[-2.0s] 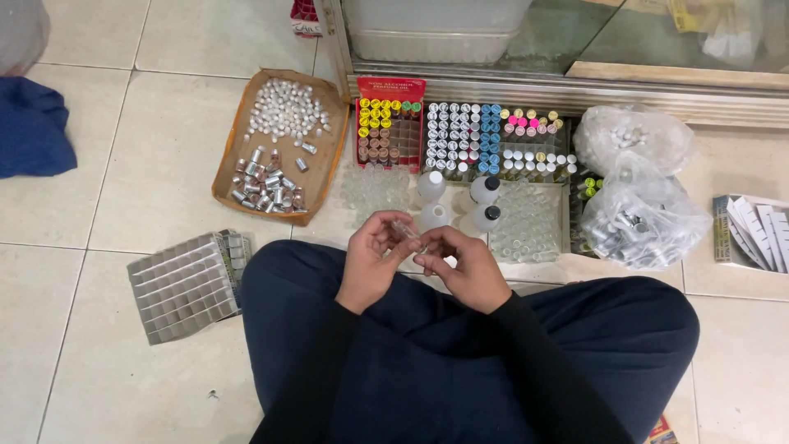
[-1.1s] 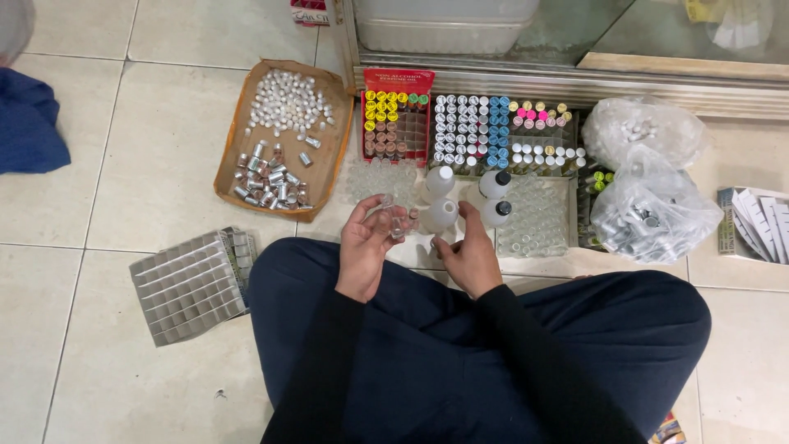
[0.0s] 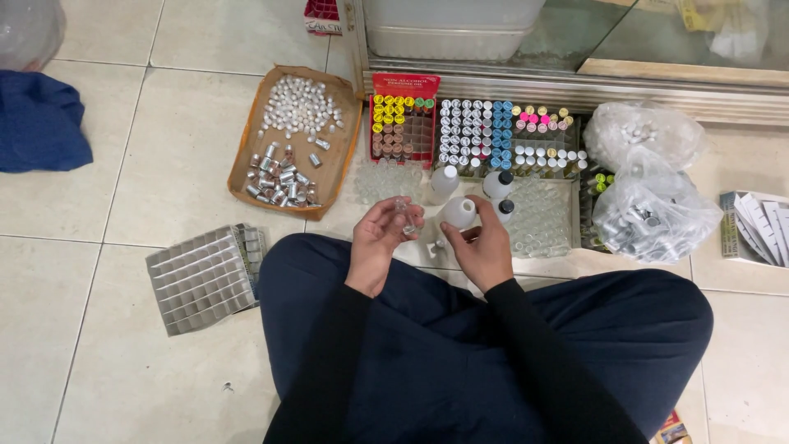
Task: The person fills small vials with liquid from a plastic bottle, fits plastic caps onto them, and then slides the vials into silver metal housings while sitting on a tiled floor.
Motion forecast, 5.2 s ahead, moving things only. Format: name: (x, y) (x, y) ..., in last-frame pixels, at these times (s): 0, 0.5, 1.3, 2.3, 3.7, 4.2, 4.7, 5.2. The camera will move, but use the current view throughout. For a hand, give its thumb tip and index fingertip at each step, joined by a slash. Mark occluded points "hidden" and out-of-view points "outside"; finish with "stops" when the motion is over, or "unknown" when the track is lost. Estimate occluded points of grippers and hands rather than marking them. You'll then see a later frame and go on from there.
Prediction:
left hand: (404, 216)/(408, 198) (413, 222)/(418, 205) (421, 225)/(423, 208) (426, 228)/(426, 211) stops
right hand: (444, 225)/(469, 199) (447, 223)/(470, 187) (450, 228)/(455, 194) (458, 226)/(454, 192) (467, 226)/(452, 194) stops

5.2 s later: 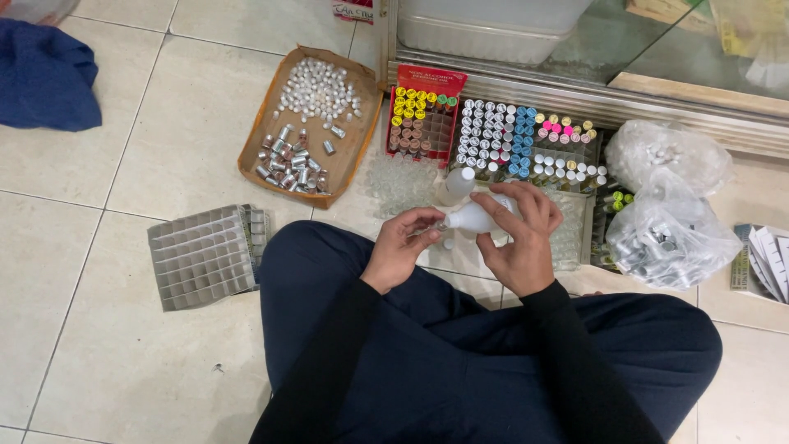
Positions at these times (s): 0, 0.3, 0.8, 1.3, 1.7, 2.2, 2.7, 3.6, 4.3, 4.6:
uncapped translucent plastic bottle: (478, 215) (478, 214) (479, 215) (479, 215) (478, 215) (479, 215) (484, 213) (465, 218) stops
right hand: (484, 229)/(472, 196) (484, 230)/(473, 196) (483, 230)/(472, 197) (485, 229)/(472, 196) (484, 231)/(472, 196) (484, 230)/(472, 196) (471, 226)/(485, 185) (456, 231)/(471, 199) stops

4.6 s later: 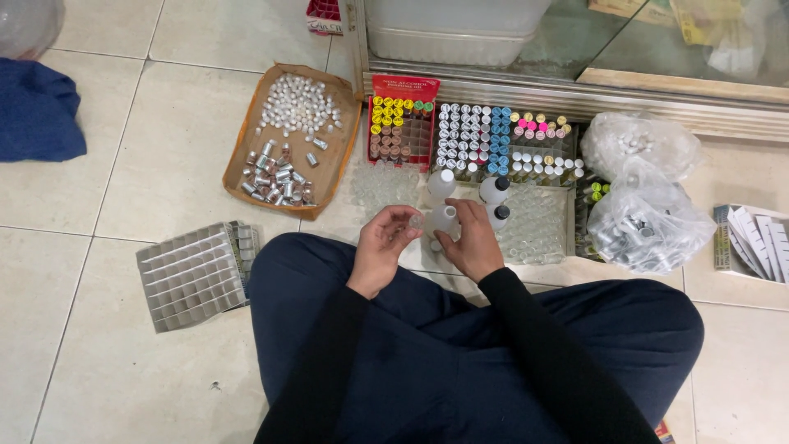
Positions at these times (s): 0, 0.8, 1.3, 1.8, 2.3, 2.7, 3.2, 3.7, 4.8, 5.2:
small clear glass vial: (411, 223) (410, 224) (411, 219) (414, 220) (421, 228) (422, 228) (427, 233) (430, 236) (427, 239) (426, 245)
white plastic roller cap: hidden hidden hidden hidden (446, 220) (454, 215) (451, 218) (449, 227) (435, 233) (433, 241)
left hand: (416, 226)/(417, 211) (414, 230)/(417, 215) (416, 224)/(421, 210) (415, 224)/(419, 211) (423, 231)/(430, 218) (424, 230)/(431, 218) (429, 236)/(435, 224) (433, 238)/(439, 224) (420, 235)/(437, 234) (420, 236)/(435, 239)
right hand: (438, 234)/(447, 201) (663, 131)/(655, 124) (629, 154)/(627, 151) (605, 127)/(602, 117) (454, 225)/(449, 213) (456, 222)/(450, 208) (449, 226)/(450, 208) (444, 234)/(446, 221) (443, 228)/(436, 232) (436, 234)/(436, 245)

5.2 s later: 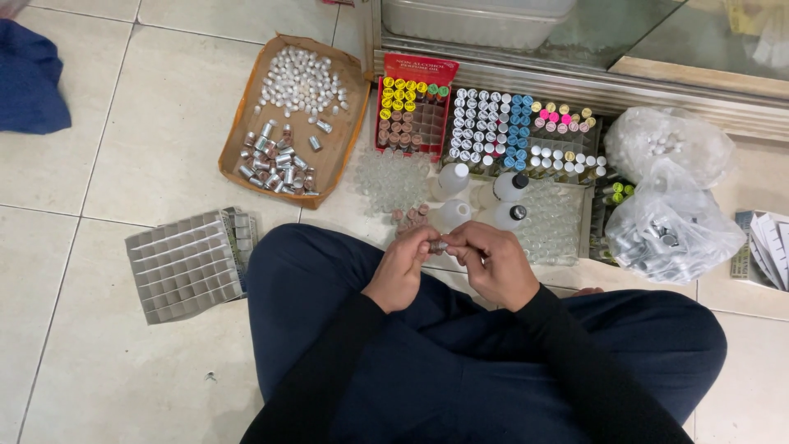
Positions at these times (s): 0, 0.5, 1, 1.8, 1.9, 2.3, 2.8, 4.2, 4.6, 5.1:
small clear glass vial: (434, 247) (432, 250) (435, 243) (284, 176) (273, 177) (272, 175) (289, 176) (482, 255) (495, 269) (505, 270)
white plastic roller cap: (443, 245) (444, 244) (445, 243) (305, 157) (286, 159) (286, 158) (304, 163) hidden hidden hidden
silver metal cap: (323, 126) (323, 126) (323, 126) (323, 126) (323, 126) (326, 127) (331, 128) (536, 256) (547, 267) (554, 265)
left hand: (428, 237)/(444, 240) (427, 241)/(439, 251) (436, 235)/(446, 237) (291, 170)/(293, 168) (270, 173)/(279, 171) (269, 171)/(284, 172) (287, 169)/(294, 165) (503, 270)/(498, 237) (512, 279)/(511, 247) (517, 278)/(518, 246)
right hand: (447, 237)/(446, 250) (442, 245)/(443, 255) (453, 241)/(448, 239) (392, 163)/(389, 153) (355, 135)/(351, 130) (324, 130)/(322, 122) (336, 136)/(326, 122) (590, 278)/(536, 205) (665, 288)/(518, 222) (605, 292)/(516, 257)

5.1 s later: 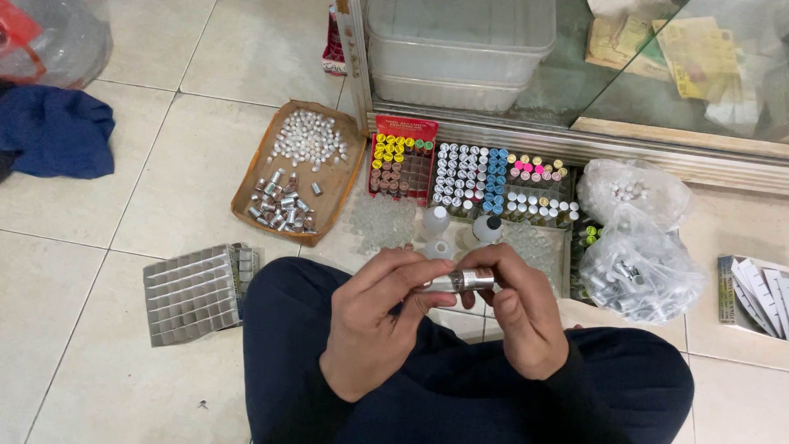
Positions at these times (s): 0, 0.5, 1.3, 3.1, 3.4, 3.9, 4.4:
small clear glass vial: (440, 284) (436, 284) (556, 265) (396, 315) (436, 336) (413, 322) (584, 352)
silver metal cap: (477, 279) (474, 279) (615, 261) (425, 322) (487, 355) (457, 329) (674, 387)
left hand: (451, 291)/(449, 263) (451, 295)/(445, 262) (388, 264)/(378, 233) (343, 282)/(398, 207) (321, 274)/(373, 202) (326, 280)/(380, 203) (305, 275)/(345, 197)
right hand: (506, 296)/(458, 277) (467, 291)/(458, 274) (597, 272)/(614, 237) (399, 331)/(412, 305) (487, 359)/(492, 349) (432, 336)/(439, 314) (577, 369)/(608, 353)

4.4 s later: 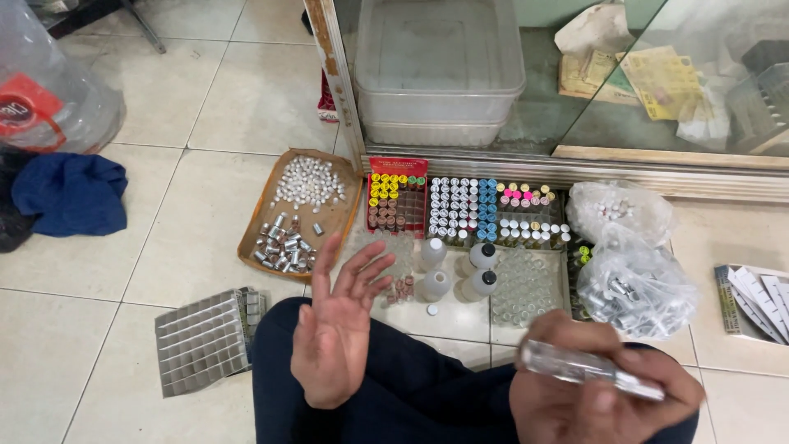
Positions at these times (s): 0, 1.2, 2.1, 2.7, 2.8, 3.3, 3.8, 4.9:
small clear glass vial: (567, 364) (434, 365) (443, 352) (390, 351) (420, 349) (555, 367) (388, 344) (380, 343)
silver metal cap: (639, 387) (483, 377) (494, 358) (419, 353) (460, 345) (624, 383) (419, 342) (411, 335)
left hand: (307, 310)/(341, 236) (305, 316)/(343, 240) (339, 328)/(385, 255) (334, 324)/(375, 248) (336, 319)/(385, 250) (317, 315)/(356, 243) (337, 316)/(371, 237) (337, 316)/(381, 257)
right hand: (560, 380)/(589, 363) (480, 388)/(506, 373) (459, 368)/(475, 338) (423, 360)/(454, 339) (435, 356)/(446, 329) (547, 368)/(568, 350) (398, 357)/(395, 334) (400, 355)/(412, 325)

